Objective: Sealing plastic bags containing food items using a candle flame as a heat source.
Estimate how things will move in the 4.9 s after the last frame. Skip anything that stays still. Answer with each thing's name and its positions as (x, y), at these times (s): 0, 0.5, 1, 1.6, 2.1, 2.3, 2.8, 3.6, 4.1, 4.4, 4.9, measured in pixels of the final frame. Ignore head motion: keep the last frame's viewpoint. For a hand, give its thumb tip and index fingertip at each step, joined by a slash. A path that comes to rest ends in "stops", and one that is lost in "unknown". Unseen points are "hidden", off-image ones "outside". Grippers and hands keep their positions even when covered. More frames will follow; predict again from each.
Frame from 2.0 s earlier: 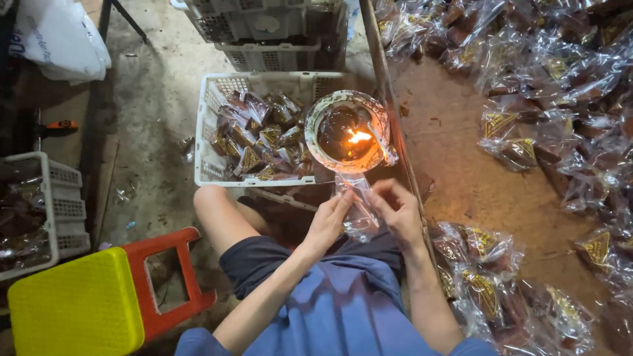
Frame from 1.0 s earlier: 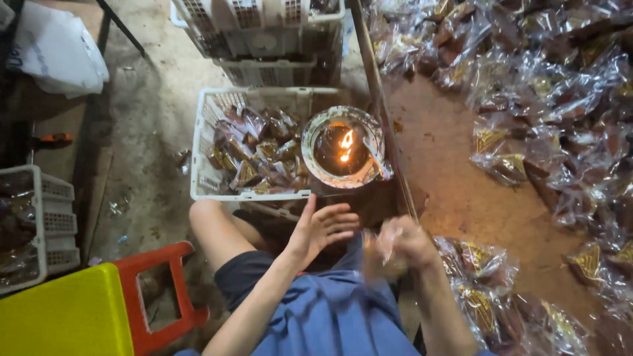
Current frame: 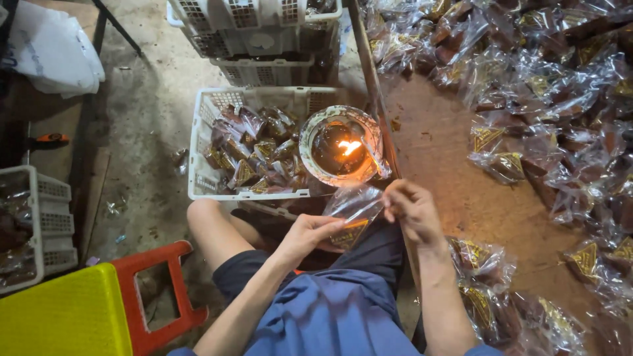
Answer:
clear bag of brown food with gold label: (348, 222) (341, 229) (341, 221) (345, 197) (337, 211) (318, 200) (267, 156) stops
clear bag of brown food with gold label: (500, 166) (500, 166) (500, 166) (500, 166) (500, 166) (500, 166) (493, 168) (358, 212) (353, 208) (349, 256) (345, 237)
left hand: (345, 224)/(351, 223) (344, 228)/(343, 224) (336, 210)/(339, 211) (314, 189)/(325, 190) (325, 198)/(335, 199) (312, 194)/(320, 197) (301, 199)/(322, 201) (326, 189)/(362, 208) (352, 212)/(343, 204) (338, 203)/(352, 247) (348, 241)/(349, 234)
right hand: (388, 194)/(387, 192) (362, 220)/(355, 214) (345, 203)/(334, 199) (344, 169)/(336, 180) (327, 205)/(323, 185) (362, 183)/(360, 169) (477, 177)/(491, 164) (371, 194)/(372, 202) (362, 204)/(363, 209) (364, 213)/(353, 222) (359, 238)/(347, 230)

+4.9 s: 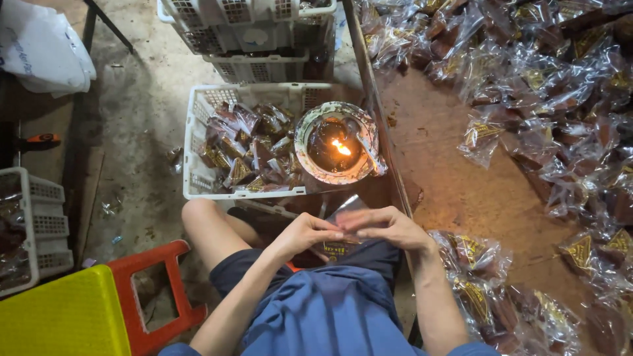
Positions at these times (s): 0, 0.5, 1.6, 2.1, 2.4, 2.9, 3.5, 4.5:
clear bag of brown food with gold label: (341, 235) (328, 201) (266, 138) hidden hidden hidden hidden hidden
clear bag of brown food with gold label: (482, 136) (482, 136) (482, 136) (477, 148) (368, 208) (351, 205) (370, 224) (346, 235)
left hand: (345, 239)/(346, 232) (322, 191)/(324, 194) (257, 172)/(290, 169) (300, 186)/(322, 190) (362, 213)/(356, 198) (348, 208)/(341, 196) (323, 198)/(332, 182) (349, 237)/(352, 236)
right hand: (355, 237)/(344, 229) (347, 197)/(342, 183) (439, 141)/(438, 136) (472, 145)/(479, 149) (380, 202)/(383, 191) (365, 201)/(371, 200) (380, 199)/(376, 207) (357, 228)/(350, 220)

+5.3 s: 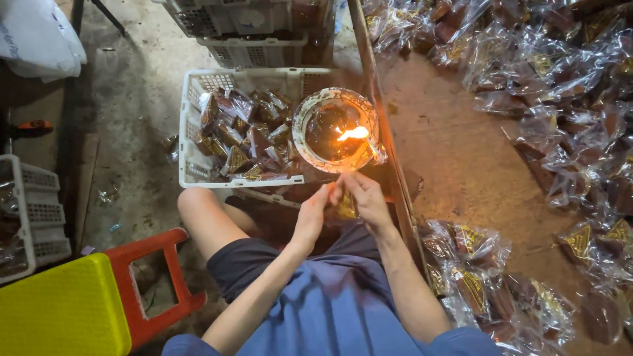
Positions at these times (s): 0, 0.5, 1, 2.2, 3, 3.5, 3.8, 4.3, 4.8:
clear bag of brown food with gold label: (345, 201) (340, 173) (330, 203) hidden hidden hidden hidden hidden hidden
clear bag of brown food with gold label: (479, 244) (479, 244) (479, 244) (481, 206) (342, 194) (324, 206) (343, 224) hidden hidden
left hand: (328, 183)/(341, 200) (309, 178)/(318, 176) (326, 183)/(332, 185) (328, 197)/(340, 200) (339, 197)/(334, 196) (330, 189)/(334, 205) (353, 215)/(352, 199) (298, 240)/(296, 238) (331, 245)/(330, 238)
right hand: (343, 175)/(334, 186) (333, 155)/(325, 163) (322, 198)/(319, 176) (459, 208)/(478, 210) (371, 191)/(375, 185) (351, 207)/(340, 202) (349, 200)/(343, 197) (408, 210)/(402, 205) (438, 223)/(450, 204)

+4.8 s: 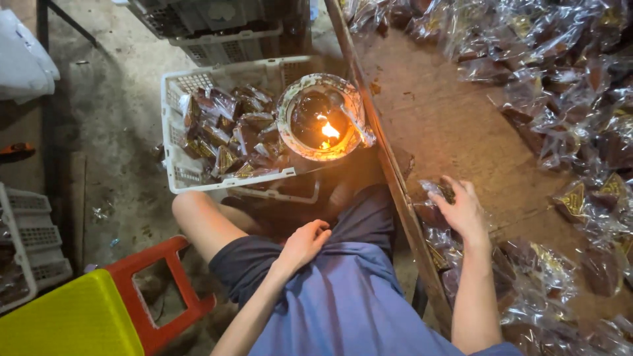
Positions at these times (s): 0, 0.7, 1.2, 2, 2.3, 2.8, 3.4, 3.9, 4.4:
clear bag of brown food with gold label: (439, 195) (353, 197) (321, 204) (318, 186) (375, 276) (331, 220) (330, 228) (311, 194) (317, 174)
left hand: (329, 232)/(327, 226) (359, 194)/(350, 196) (317, 176)/(334, 191) (336, 201)/(329, 183) (280, 187)/(344, 215) (332, 223)/(338, 224) (336, 232)/(334, 230) (309, 184)/(314, 187) (312, 180)/(318, 183)
right hand: (433, 197)/(443, 177) (366, 176)/(360, 178) (337, 196)/(339, 196) (334, 169)/(330, 168) (335, 243)/(338, 249) (351, 169)/(345, 156) (342, 215)/(329, 202) (336, 190)/(331, 173) (315, 151)/(307, 165)

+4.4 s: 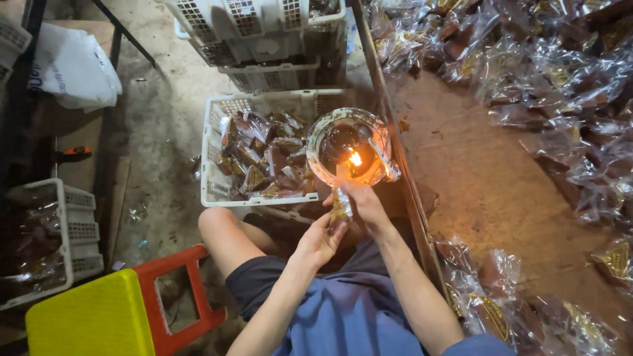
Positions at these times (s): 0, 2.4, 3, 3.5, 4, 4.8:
bunch of clear bags of brown food: hidden hidden (490, 165) (489, 248) (483, 220) (483, 220)
left hand: (334, 208)/(340, 212) (490, 224)/(467, 232) (472, 231)/(457, 237) (421, 241)/(418, 252) (369, 240)/(373, 243) (356, 221)/(349, 213)
right hand: (340, 182)/(331, 195) outside (490, 173)/(513, 167) (513, 254)/(521, 225) (536, 255)/(531, 241) (365, 203)/(366, 207)

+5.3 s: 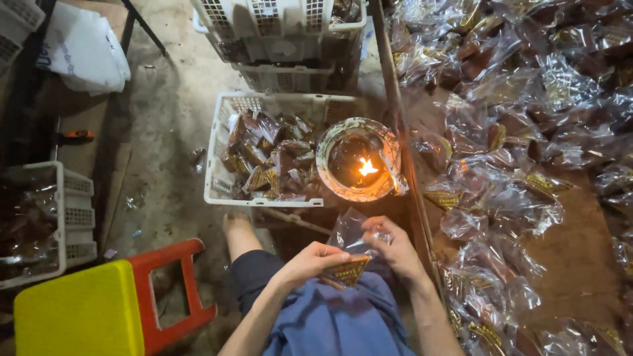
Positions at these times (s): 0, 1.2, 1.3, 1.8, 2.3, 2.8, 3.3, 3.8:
clear bag of brown food with gold label: (350, 253) (363, 236) (351, 238) (332, 219) (357, 200) (340, 227) hidden hidden
clear bag of brown food with gold label: (432, 149) (432, 149) (432, 149) (432, 149) (432, 149) (432, 149) (444, 138) (358, 211)
left hand: (349, 258)/(357, 264) (348, 230)/(355, 227) (343, 219)/(355, 219) (336, 200)/(345, 211) (333, 217)/(350, 229) (336, 208)/(345, 210) (324, 217)/(340, 217) (343, 212)/(336, 204)
right hand: (367, 234)/(368, 234) (362, 214)/(352, 230) (348, 223)/(341, 242) (326, 223)/(317, 229) (364, 180)/(353, 189) (349, 197)/(350, 182) (446, 137)/(452, 130) (393, 197)/(397, 194)

